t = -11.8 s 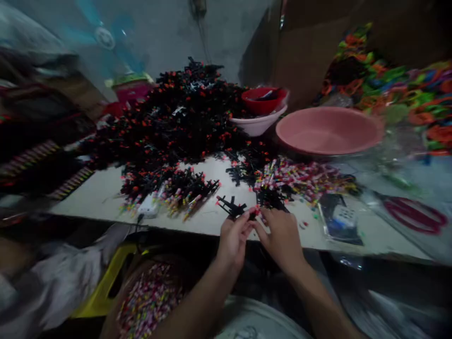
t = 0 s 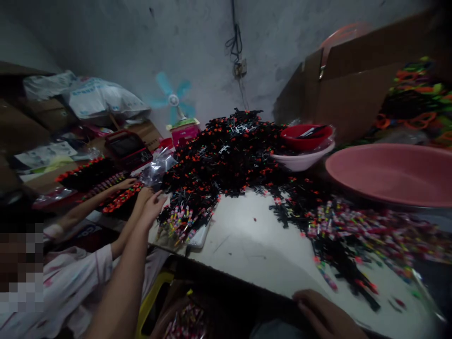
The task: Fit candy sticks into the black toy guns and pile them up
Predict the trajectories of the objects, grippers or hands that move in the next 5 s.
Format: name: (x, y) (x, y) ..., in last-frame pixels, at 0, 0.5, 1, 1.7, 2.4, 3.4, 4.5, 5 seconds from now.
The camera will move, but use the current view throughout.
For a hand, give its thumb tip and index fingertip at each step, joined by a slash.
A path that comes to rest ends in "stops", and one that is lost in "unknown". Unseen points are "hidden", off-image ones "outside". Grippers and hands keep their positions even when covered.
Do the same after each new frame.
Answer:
handful of black toy guns: hidden hidden (244, 169) (259, 209) (296, 227) (303, 235) stops
black toy gun: hidden hidden hidden hidden hidden (313, 278) (303, 285) (253, 239)
candy stick: hidden hidden hidden hidden hidden (331, 282) (329, 302) (281, 273)
right hand: (301, 304)/(292, 302) (352, 307)/(339, 298) (362, 292)/(348, 280) (363, 293)/(351, 282) (378, 233)/(375, 228) (346, 294)/(337, 284) (361, 325)/(359, 320) (345, 300)/(345, 283)

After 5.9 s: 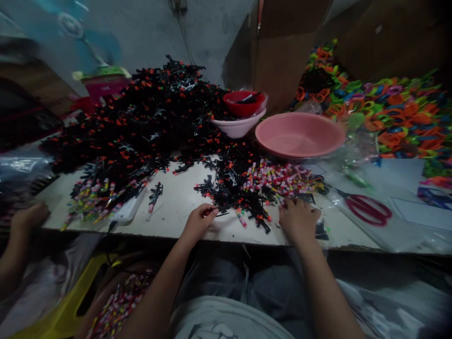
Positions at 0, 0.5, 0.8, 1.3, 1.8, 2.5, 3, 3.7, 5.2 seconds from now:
black toy gun: (219, 209) (219, 218) (219, 224) (212, 219) (214, 214) (212, 225) (211, 225) (163, 201) hidden
candy stick: hidden (249, 218) (227, 244) (222, 241) (239, 224) (235, 233) (230, 236) hidden hidden
left hand: (217, 210)/(217, 210) (214, 220)/(211, 216) (208, 217)/(213, 213) (214, 217)/(220, 215) (231, 224)/(221, 212) (229, 227)/(227, 224) (226, 227)/(223, 226) (196, 199)/(196, 188) (154, 202)/(154, 196)
right hand: (283, 206)/(287, 201) (252, 219)/(248, 214) (231, 245)/(227, 239) (226, 242)/(221, 238) (242, 229)/(240, 222) (231, 234)/(234, 236) (227, 237)/(230, 239) (274, 209)/(274, 206) (225, 230)/(220, 224)

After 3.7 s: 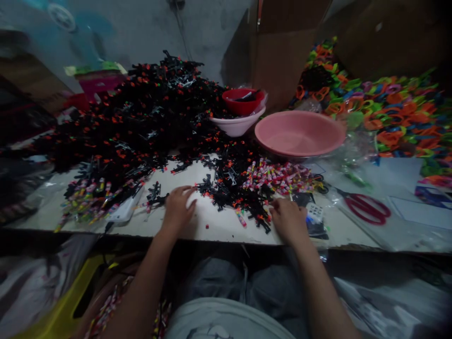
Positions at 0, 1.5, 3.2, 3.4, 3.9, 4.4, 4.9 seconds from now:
black toy gun: hidden (161, 196) (173, 194) stops
black toy gun: hidden hidden (212, 220) (207, 215) (203, 220) (207, 222) (209, 225)
candy stick: hidden (226, 226) (239, 232) (235, 229) (232, 233) stops
left hand: (195, 199)/(195, 188) (152, 201)/(152, 196) (222, 225)/(220, 219) (221, 223)/(218, 216) (220, 225)/(212, 216) (225, 228)/(218, 221) (227, 230)/(225, 226)
right hand: (274, 208)/(274, 205) (225, 230)/(220, 224) (232, 229)/(232, 232) (234, 232)/(233, 227) (232, 235)/(231, 232) (235, 235)/(237, 232) (229, 239)/(232, 238)

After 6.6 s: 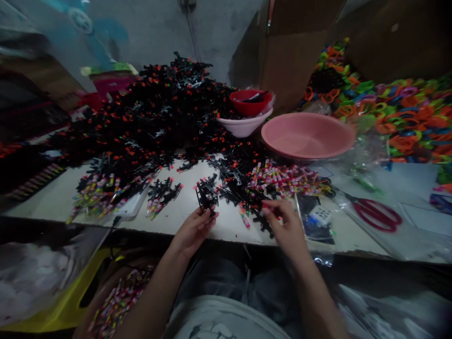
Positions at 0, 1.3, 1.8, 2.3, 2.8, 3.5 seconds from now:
black toy gun: (206, 199) (211, 215) (168, 193) hidden hidden hidden
candy stick: (268, 204) (234, 229) hidden hidden hidden hidden
candy stick: hidden hidden hidden (288, 205) (232, 219) (234, 220)
left hand: (213, 210)/(211, 207) (230, 221)/(227, 218) (171, 197)/(161, 191) (207, 209)/(206, 200) (224, 216)/(222, 209) (228, 221)/(222, 212)
right hand: (266, 209)/(263, 205) (231, 231)/(232, 233) (285, 205)/(285, 205) (285, 205)/(289, 201) (235, 223)/(232, 217) (238, 228)/(235, 226)

